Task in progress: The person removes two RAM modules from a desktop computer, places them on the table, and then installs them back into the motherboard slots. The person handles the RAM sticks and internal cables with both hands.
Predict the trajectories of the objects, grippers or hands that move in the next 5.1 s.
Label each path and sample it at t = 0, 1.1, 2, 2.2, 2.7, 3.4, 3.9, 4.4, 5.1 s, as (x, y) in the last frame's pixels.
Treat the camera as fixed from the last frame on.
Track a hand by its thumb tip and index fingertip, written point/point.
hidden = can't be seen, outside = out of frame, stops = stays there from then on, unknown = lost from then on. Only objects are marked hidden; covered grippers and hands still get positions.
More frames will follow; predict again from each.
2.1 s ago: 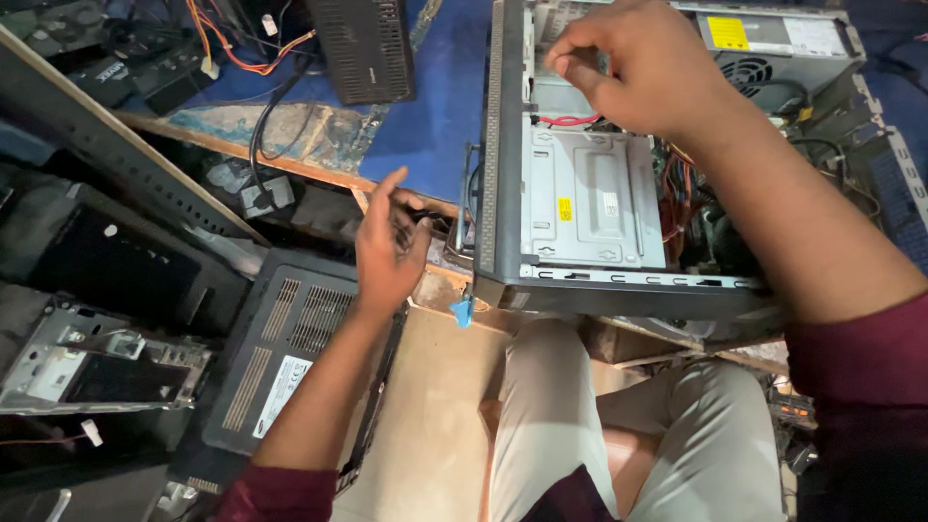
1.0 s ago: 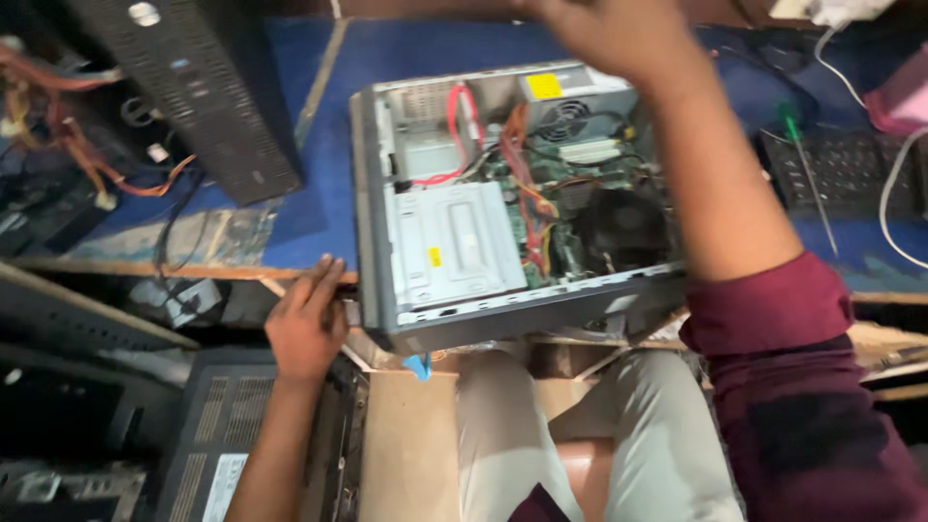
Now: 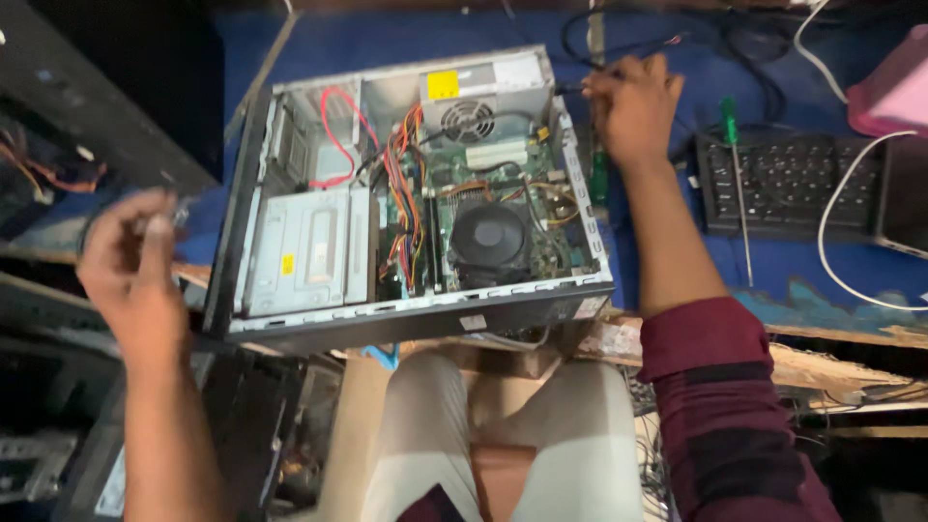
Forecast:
black power cord: (577, 90) (605, 81) (631, 165) stops
monitor cable with blue VGA plug: hidden hidden (636, 229) (640, 240) (645, 253) (665, 290) (665, 290) (665, 290) hidden
left hand: (164, 224)/(167, 209) (328, 235)/(298, 200) (326, 234)/(297, 199) (329, 234)/(300, 200) (327, 239)/(298, 204) (326, 243)/(300, 211) (327, 243)/(299, 209) (328, 239)/(300, 208) (321, 237)/(288, 211)
right hand: (588, 90)/(587, 86) (629, 97)/(630, 79) (645, 202)/(636, 183) (623, 239)/(613, 223) (640, 236)/(637, 225) (681, 224)/(668, 210) (688, 233)/(670, 211) (714, 203)/(714, 198) (488, 311)/(507, 312)

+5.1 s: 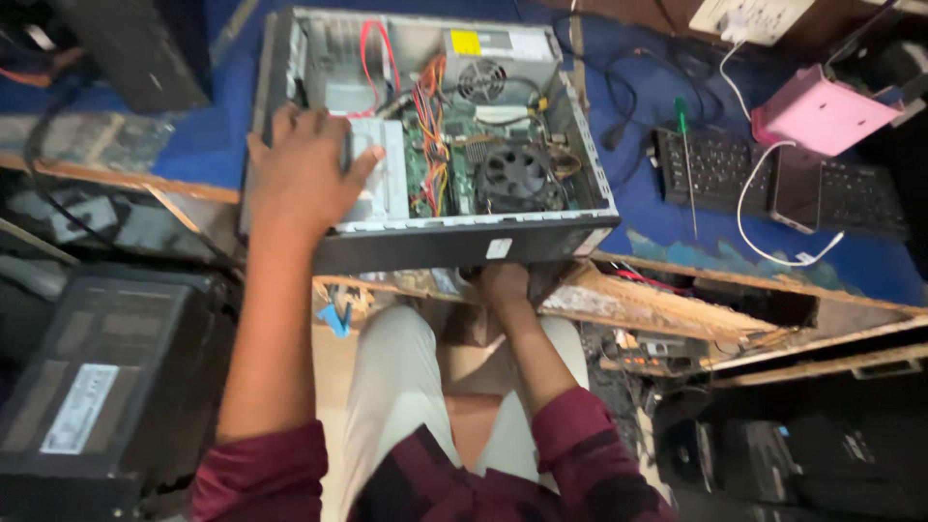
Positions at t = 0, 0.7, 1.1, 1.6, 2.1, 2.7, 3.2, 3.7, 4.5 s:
green RAM stick: hidden hidden hidden (560, 302) (503, 126) (493, 130) (495, 131) (492, 131) (537, 107)
left hand: (378, 156)/(341, 132) (376, 157)/(342, 129) (375, 158)/(343, 135) (385, 159)/(351, 132) (408, 195)/(384, 130) (406, 193)/(383, 132) (406, 193)/(383, 134) (443, 238)/(439, 196) (470, 266)/(457, 231)
right hand: (472, 268)/(487, 270) (478, 271)/(495, 247) (482, 267)/(496, 249) (524, 317)/(523, 306) (509, 164)/(506, 164) (502, 165)/(498, 158) (502, 165)/(499, 161) (502, 165)/(499, 161) (531, 136)/(530, 112)

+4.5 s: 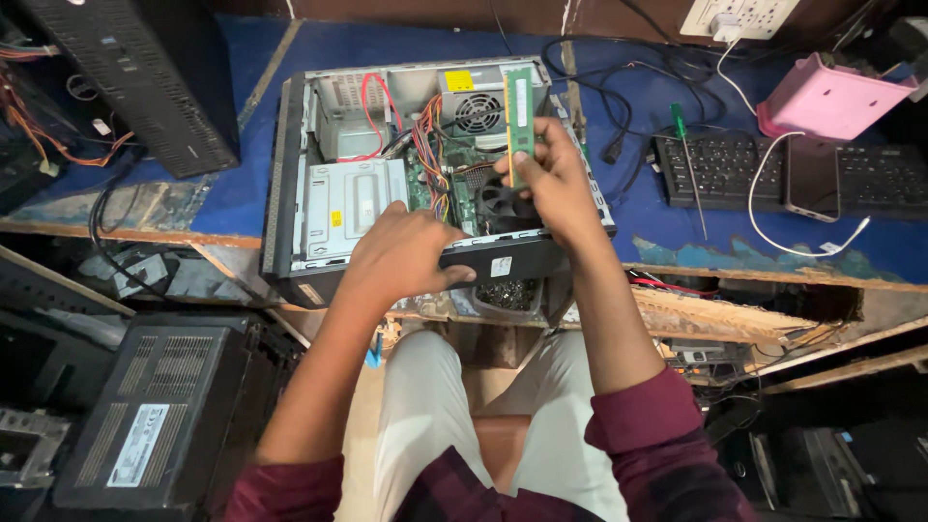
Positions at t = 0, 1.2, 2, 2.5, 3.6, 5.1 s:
green RAM stick: (519, 128) (442, 137) (433, 122) (684, 92) (472, 134) (478, 203)
RAM stick with blue-white label: hidden hidden hidden (622, 139) (636, 208) (636, 208)
multicolored internal power cables: (431, 160) (431, 160) (431, 160) (431, 160) (419, 128) (430, 152)
left hand: (469, 282)/(455, 250) (465, 275)/(451, 242) (471, 271)/(454, 228) (487, 256)/(457, 223) (441, 208)/(446, 179) (431, 195)/(425, 194)
right hand: (516, 155)/(514, 133) (459, 162)/(463, 141) (449, 148)/(459, 136) (670, 110)/(670, 123) (467, 127)/(484, 76) (465, 181)/(459, 138)

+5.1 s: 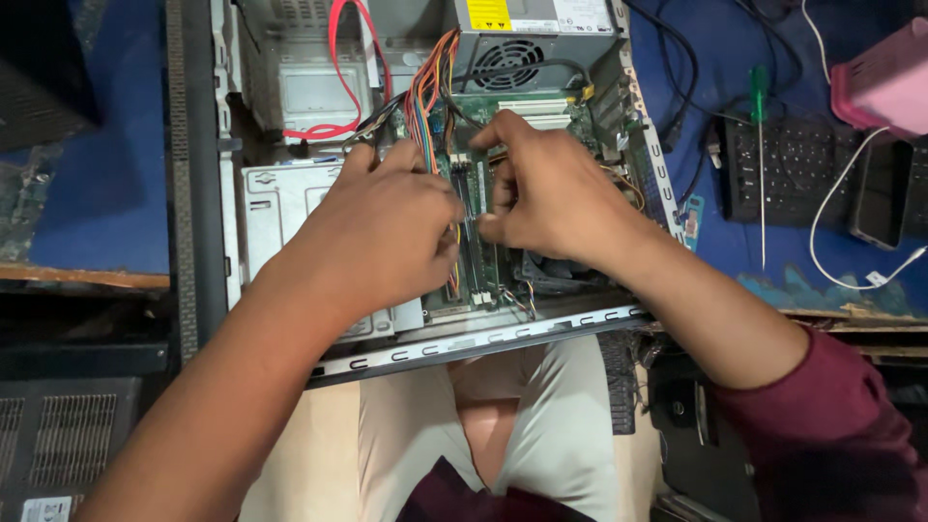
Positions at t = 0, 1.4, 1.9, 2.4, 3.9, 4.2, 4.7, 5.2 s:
open desktop computer case: (420, 174) (420, 174) (420, 174) (420, 174) (378, 183) (366, 181) (387, 187) (408, 194)
green RAM stick: (484, 210) (474, 229) (472, 258) (477, 276) (485, 246) stops
black power cord: (670, 133) (670, 133) (670, 133) (670, 133) (643, 41) (639, 47) (632, 43) (622, 53)
multicolored internal power cables: (426, 145) (429, 159) (430, 154) (442, 151) (438, 173) stops
left hand: (440, 258)/(428, 250) (437, 263)/(456, 195) (439, 261)/(447, 198) (448, 257)/(448, 188) (279, 79)/(156, 31) (298, 94)/(219, 61) unknown
right hand: (490, 224)/(484, 146) (477, 270)/(478, 195) (494, 305)/(482, 217) (498, 302)/(455, 204) (659, 61)/(668, 26) (652, 67)/(663, 29) (650, 55)/(655, 28) (640, 70)/(648, 43)

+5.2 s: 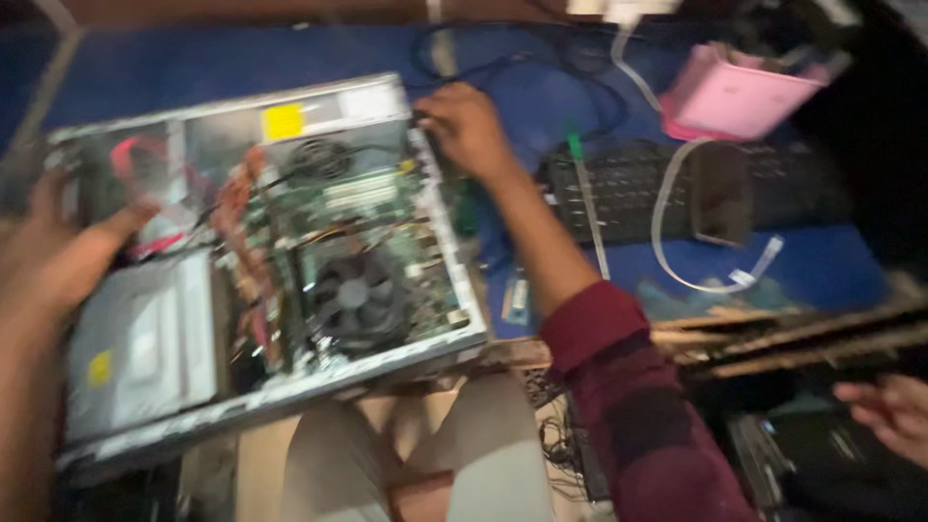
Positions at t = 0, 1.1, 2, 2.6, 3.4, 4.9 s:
open desktop computer case: (261, 268) (216, 274) (186, 332) (177, 354) (185, 339) (154, 354)
monitor cable with blue VGA plug: (493, 261) hidden (414, 208) (412, 205) (407, 195) hidden
multicolored internal power cables: (246, 254) (246, 254) (246, 254) (246, 254) (246, 254) (215, 241)
left hand: (158, 211)/(58, 166) outside outside outside outside (174, 285)/(158, 261)
right hand: (424, 126)/(421, 105) (449, 189)/(449, 168) (399, 251)/(426, 217) (394, 255)/(426, 202) (391, 249)/(426, 208) (359, 194)/(372, 164)

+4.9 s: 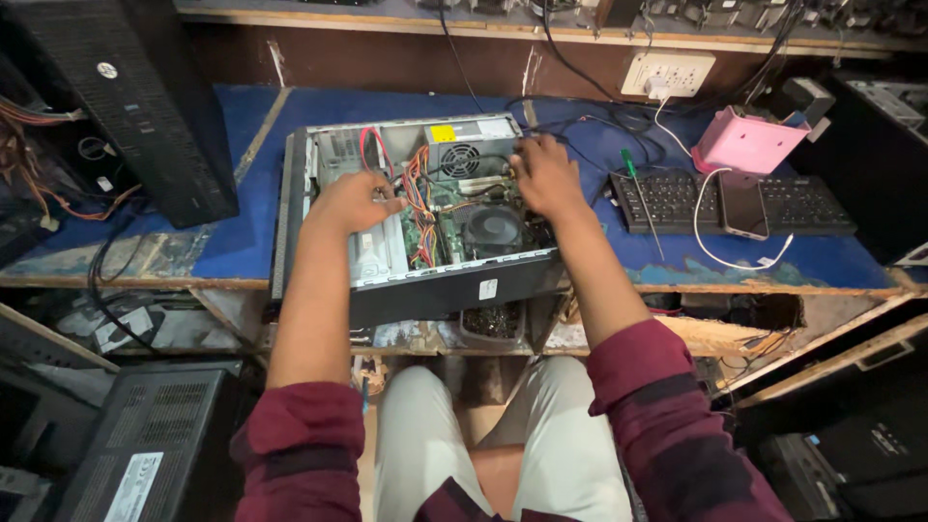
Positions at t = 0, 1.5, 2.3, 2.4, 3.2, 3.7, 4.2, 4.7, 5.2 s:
multicolored internal power cables: (412, 199) (409, 187) (407, 188) (402, 182) (406, 197) (415, 197) (411, 189) stops
left hand: (402, 208)/(388, 199) (392, 193)/(382, 192) (393, 197)/(383, 193) (392, 197)/(382, 194) (384, 177)/(383, 177) (396, 207)/(398, 188) (362, 182)/(372, 168) (377, 194)/(390, 183) (384, 191)/(389, 178)
right hand: (516, 162)/(521, 148) (419, 268)/(417, 258) (414, 240)/(409, 220) (404, 219)/(401, 196) (517, 169)/(537, 155) (524, 170)/(534, 165) (491, 165)/(495, 161) stops

